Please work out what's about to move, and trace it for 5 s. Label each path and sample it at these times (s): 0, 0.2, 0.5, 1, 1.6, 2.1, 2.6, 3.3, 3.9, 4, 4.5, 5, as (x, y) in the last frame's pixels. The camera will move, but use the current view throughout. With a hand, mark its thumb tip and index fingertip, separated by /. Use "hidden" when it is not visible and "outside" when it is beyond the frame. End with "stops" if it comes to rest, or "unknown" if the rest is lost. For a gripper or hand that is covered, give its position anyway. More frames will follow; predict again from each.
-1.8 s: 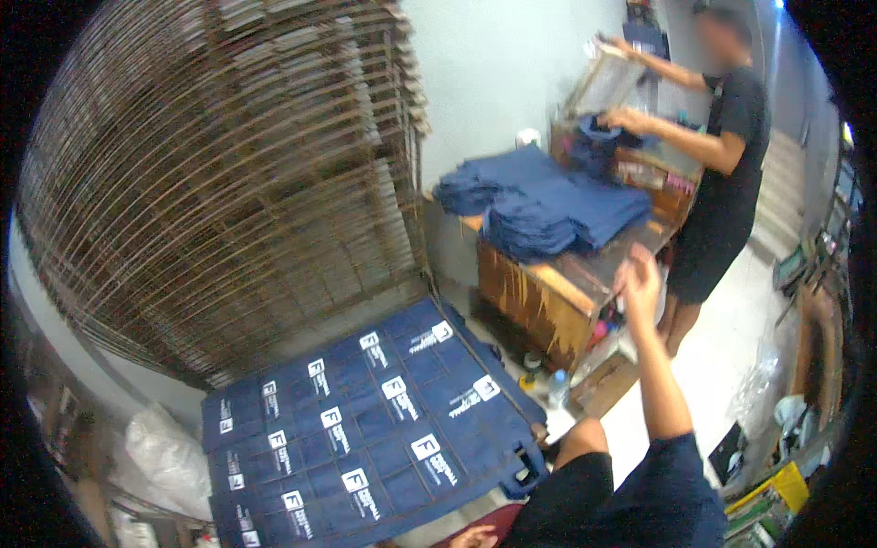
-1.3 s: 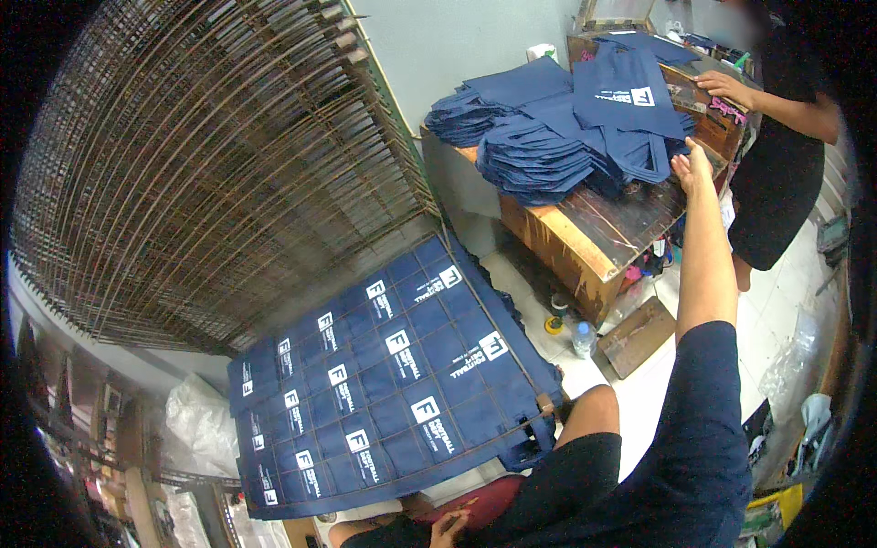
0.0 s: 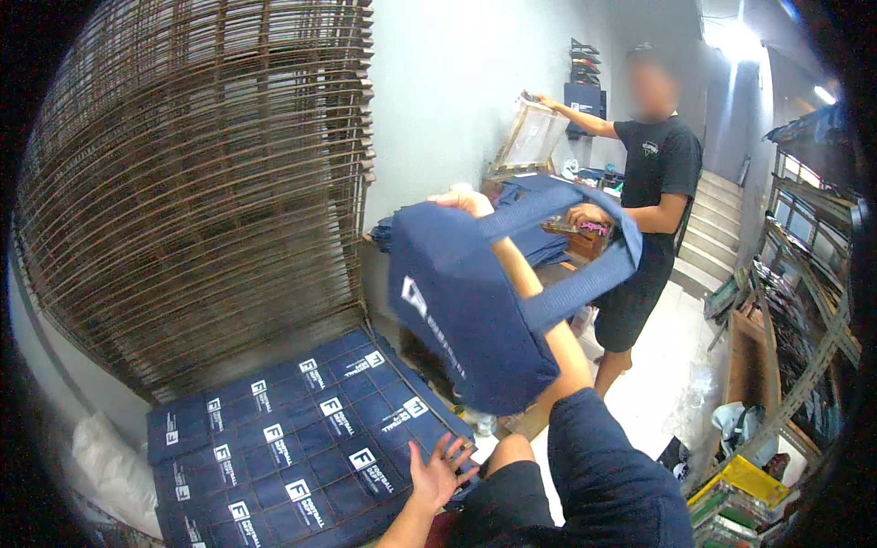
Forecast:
navy tote bag with white logo: (466, 308) (423, 344) (376, 365) (253, 434) (239, 408) (221, 491) (266, 487) (233, 424) (213, 416) stops
left hand: (408, 443)/(454, 436) (357, 435)/(415, 410) (262, 450)/(280, 423) (153, 370)/(162, 330) (123, 359)/(127, 325) (142, 494)/(129, 466) (219, 537)/(202, 523) (203, 462)/(194, 454) (187, 449)/(177, 448) (185, 450)/(176, 449) (185, 451)/(178, 450) (204, 481)/(190, 478)
right hand: (436, 201)/(420, 211) (432, 215)/(408, 222) (422, 252)/(412, 244) (454, 432)/(448, 433) (417, 483)/(377, 500) (373, 476)/(360, 469) (395, 430)/(385, 423) (325, 362)/(312, 352) (279, 366)/(270, 357) (277, 366)/(269, 356) (276, 369)/(269, 359) (322, 407)/(319, 391)

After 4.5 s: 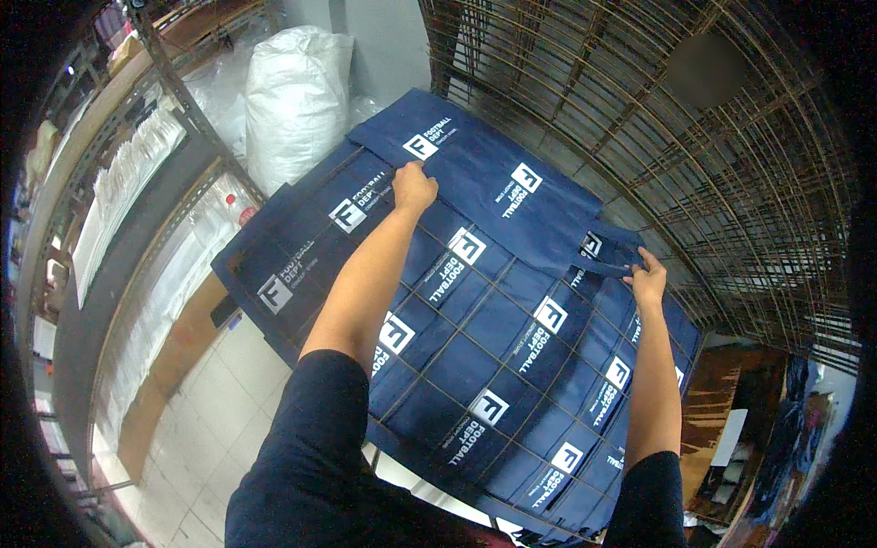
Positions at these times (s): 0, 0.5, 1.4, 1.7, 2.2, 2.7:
navy tote bag with white logo: (518, 195) (516, 219) stops
left hand: (430, 178)/(422, 166) (420, 281)/(401, 244) outside/(450, 539) outside/(477, 547) outside outside
right hand: (634, 267)/(639, 248) (629, 392)/(647, 375) (468, 541)/(473, 531) (478, 545)/(479, 543) outside (616, 540)/outside

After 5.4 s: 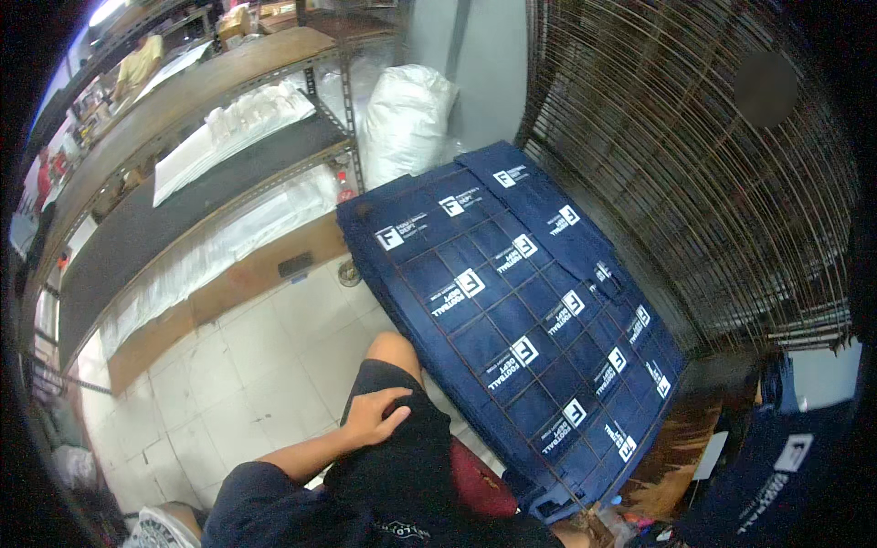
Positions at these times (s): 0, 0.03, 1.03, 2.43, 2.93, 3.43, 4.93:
navy tote bag with white logo: (767, 479) (760, 477) (718, 430) (608, 272) stops
left hand: (408, 410)/(407, 392) (417, 412)/(417, 394) (642, 355)/(680, 294) (560, 249)/(558, 232) (558, 250)/(556, 235) (554, 248)/(552, 235) (546, 451)/(556, 436)
right hand: (778, 402)/(802, 368) (776, 401)/(800, 365) (662, 540)/(681, 457) (668, 334)/(674, 333) (664, 338)/(669, 339) (658, 340)/(666, 345) (756, 529)/(757, 526)

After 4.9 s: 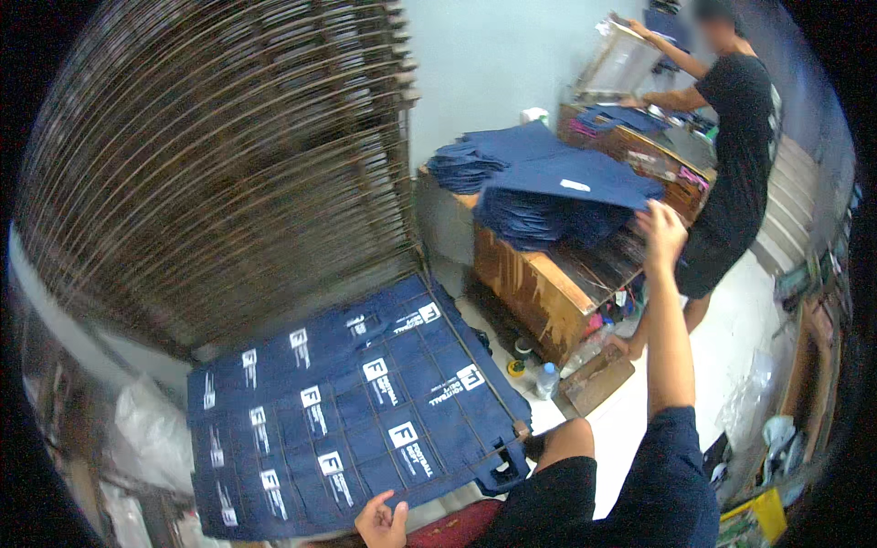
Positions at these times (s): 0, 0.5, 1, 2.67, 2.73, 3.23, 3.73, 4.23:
navy tote bag with white logo: (569, 182) hidden hidden (360, 327) stops
left hand: (404, 505)/(392, 492) (448, 535)/(437, 521) (472, 544)/(464, 538) (344, 385)/(320, 371) (341, 376)/(320, 363) (333, 364)/(321, 358) stops

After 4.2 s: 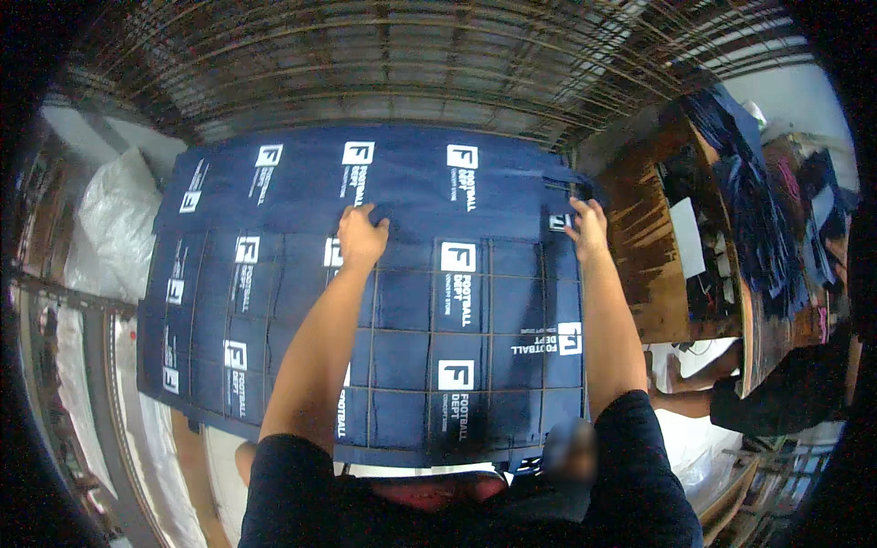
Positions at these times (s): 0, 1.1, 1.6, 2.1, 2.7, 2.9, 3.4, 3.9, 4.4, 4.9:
navy tote bag with white logo: hidden (789, 227) (793, 267) outside (76, 437) (317, 508) (315, 464) (208, 407) (158, 255) (187, 280)
left hand: (384, 221)/(369, 204) (419, 489)/(404, 471) (492, 523)/(480, 490) outside/(647, 509) unknown
right hand: (573, 201)/(590, 201) (784, 296)/(793, 283) (826, 288)/(831, 279) unknown

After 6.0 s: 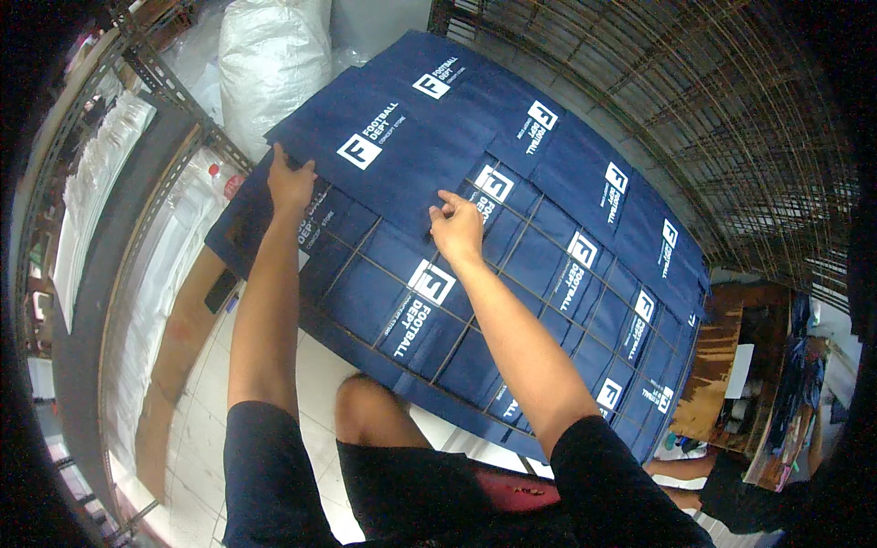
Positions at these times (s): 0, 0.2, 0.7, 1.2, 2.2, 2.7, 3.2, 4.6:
left hand: (309, 162)/(277, 144) (311, 162)/(276, 145) (313, 166)/(280, 146) (312, 168)/(285, 146) (311, 259)/(269, 234) (516, 528)/(516, 506) (516, 511)/(502, 500) (461, 450)/(453, 435)
right hand: (431, 211)/(439, 195) (434, 213)/(442, 196) (436, 214)/(445, 199) (436, 216)/(444, 199) (571, 351)/(580, 332) (553, 493)/(559, 480) (552, 495)/(559, 478) (628, 495)/(642, 479)

